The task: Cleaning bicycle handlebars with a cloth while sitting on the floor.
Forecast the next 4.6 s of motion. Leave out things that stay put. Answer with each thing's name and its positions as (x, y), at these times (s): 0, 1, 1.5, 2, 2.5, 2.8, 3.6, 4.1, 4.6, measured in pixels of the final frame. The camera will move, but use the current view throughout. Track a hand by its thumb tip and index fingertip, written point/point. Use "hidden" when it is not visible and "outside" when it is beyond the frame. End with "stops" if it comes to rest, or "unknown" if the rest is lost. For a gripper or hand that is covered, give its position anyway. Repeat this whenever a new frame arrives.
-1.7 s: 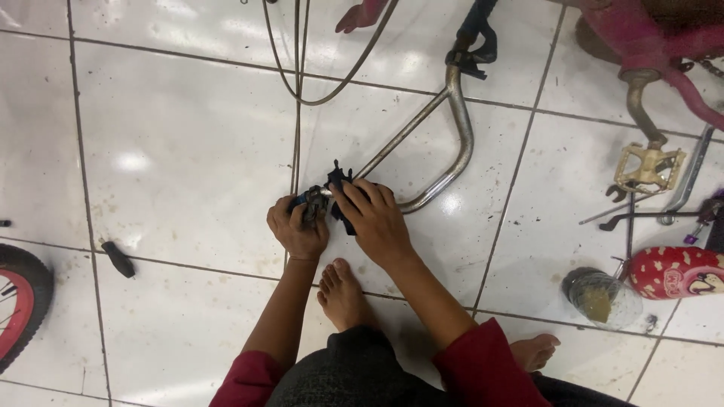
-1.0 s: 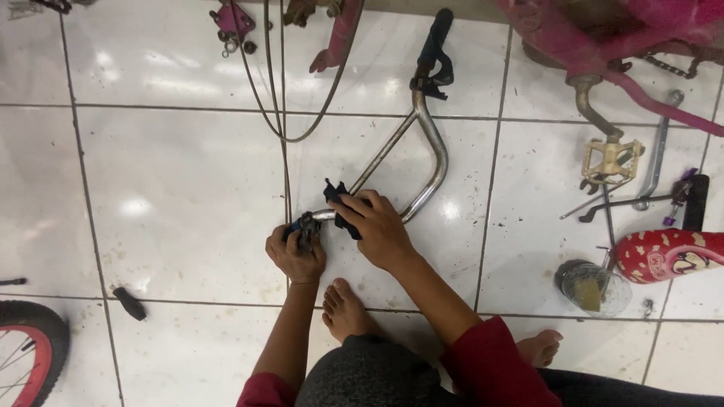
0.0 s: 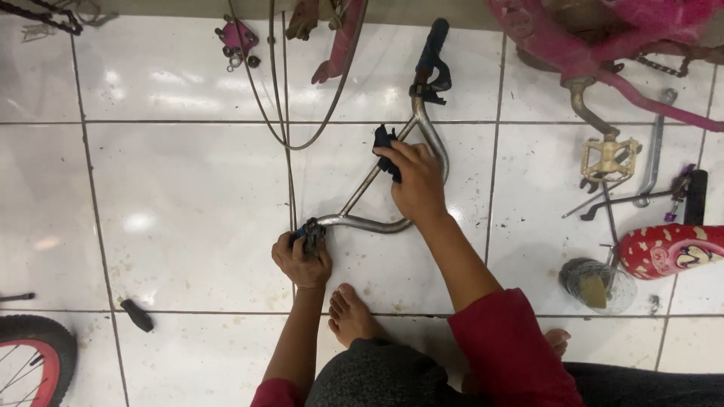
chrome handlebar with blue grips: (379, 172) (388, 157) stops
dark cleaning cloth: (387, 151) (353, 192) (346, 200) (348, 195) (342, 194) (332, 209) (319, 213) (361, 172) (365, 170)
right hand: (403, 176)/(376, 150) (375, 201)/(345, 195) (368, 216)/(335, 203) (369, 207)/(339, 199) (357, 211)/(331, 196) (344, 230)/(317, 206) (328, 220)/(314, 210) (382, 187)/(356, 170) (385, 180)/(361, 168)

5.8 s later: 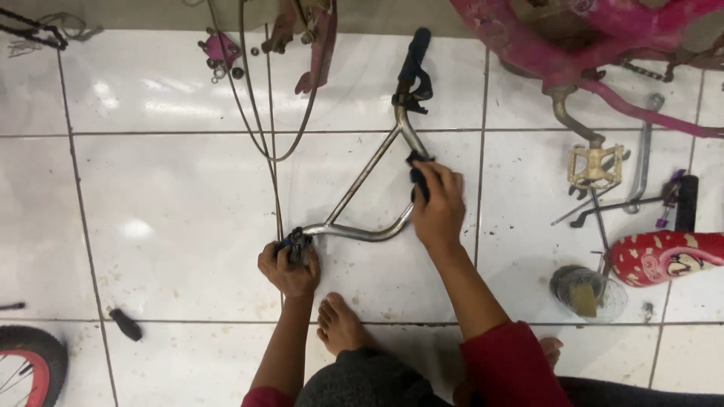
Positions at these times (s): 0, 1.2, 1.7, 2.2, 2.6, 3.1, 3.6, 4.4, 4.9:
chrome handlebar with blue grips: (365, 177) (339, 219) (338, 227) (335, 231) (332, 232) (330, 236) (328, 237) (338, 248) (350, 246)
dark cleaning cloth: (419, 174) (396, 226) (388, 217) (440, 178) (419, 203) (418, 201) (422, 178) (476, 187) (478, 176)
left hand: (309, 247)/(289, 249) (292, 254)/(243, 257) (383, 180)/(365, 158) (396, 207)/(388, 196) (387, 212)/(388, 198) (390, 215)/(382, 173) (415, 228)/(413, 208) (426, 247)/(426, 220) (434, 246)/(431, 219)
right hand: (417, 185)/(414, 161) (386, 221)/(389, 214) (387, 228)/(379, 213) (430, 177)/(432, 166) (421, 202)/(414, 192) (426, 199)/(430, 204) (421, 175)/(415, 169) (483, 175)/(478, 164) (477, 201)/(484, 167)

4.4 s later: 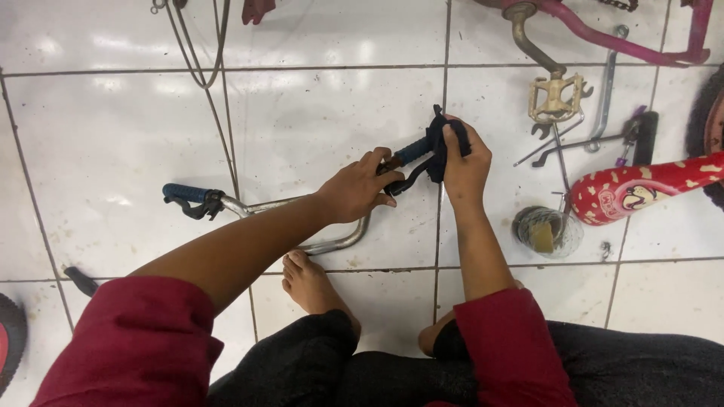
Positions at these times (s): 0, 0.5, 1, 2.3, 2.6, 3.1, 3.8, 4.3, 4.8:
dark cleaning cloth: (446, 138) (450, 129) (443, 174) (428, 129) (405, 137) (439, 143) (448, 145) (434, 156) (376, 204)
left hand: (397, 203)/(399, 178) (405, 201)/(403, 177) (403, 202)/(402, 178) (398, 200)/(401, 179) (398, 202)/(401, 180) (400, 201)/(402, 180) (397, 205)/(401, 181) (363, 197)/(376, 168) (328, 191)/(315, 196)
right hand: (451, 123)/(448, 115) (451, 157)/(453, 118) (434, 180)/(434, 161) (440, 143)/(422, 128) (420, 153)/(400, 137) (444, 149)/(430, 137) (447, 159)/(449, 136) (436, 164)/(445, 145) (379, 197)/(385, 191)

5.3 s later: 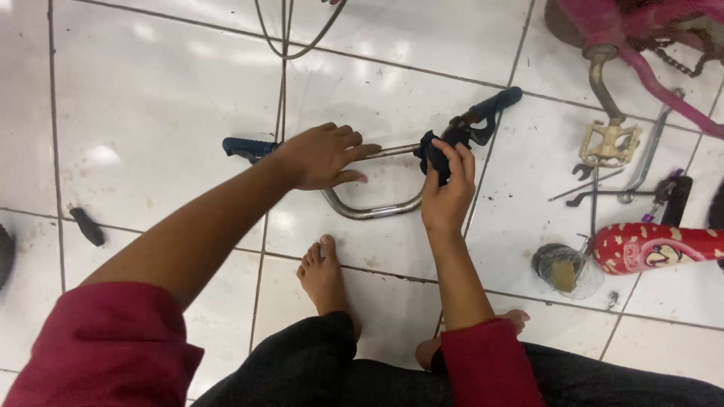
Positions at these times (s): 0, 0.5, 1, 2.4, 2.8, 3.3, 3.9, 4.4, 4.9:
chrome handlebar with blue grips: (371, 161) (369, 155) (388, 151) (401, 155) (421, 160) (429, 160) (441, 157) (444, 157) (462, 176)
dark cleaning cloth: (438, 154) (421, 139) (432, 131) (371, 138) (389, 139) (411, 127) (379, 129) (400, 133) (434, 158)
long grey brake cable: (284, 61) (284, 61) (284, 61) (284, 61) (261, 48) (242, 49) stops
left hand: (368, 178)/(372, 147) (302, 161)/(304, 149) (332, 166)/(331, 148) (324, 146)/(309, 134) (261, 103)/(256, 105) (278, 119)/(268, 87) (294, 120)/(308, 94) (292, 114)/(305, 94) (282, 86)/(313, 55)
right hand: (433, 160)/(434, 141) (413, 152)/(413, 132) (423, 150)/(420, 127) (348, 192)/(346, 155) (377, 163)/(375, 154) (400, 155)/(389, 129) (375, 134)/(384, 102) (398, 161)/(387, 128) (431, 167)/(424, 145)

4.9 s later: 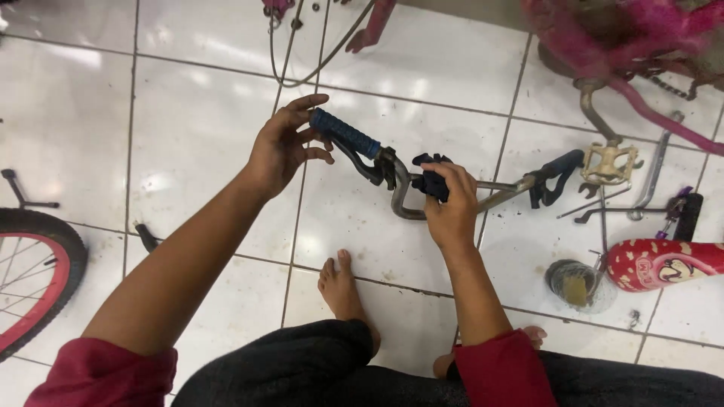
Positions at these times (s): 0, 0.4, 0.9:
chrome handlebar with blue grips: (458, 188) (469, 217) (538, 321)
dark cleaning cloth: (432, 177) (435, 200) (507, 290)
left hand: (304, 115)/(328, 97) (368, 144)/(362, 124) (437, 222)/(426, 188)
right hand: (431, 188)/(423, 166) (436, 215)/(426, 184) (505, 310)/(522, 259)

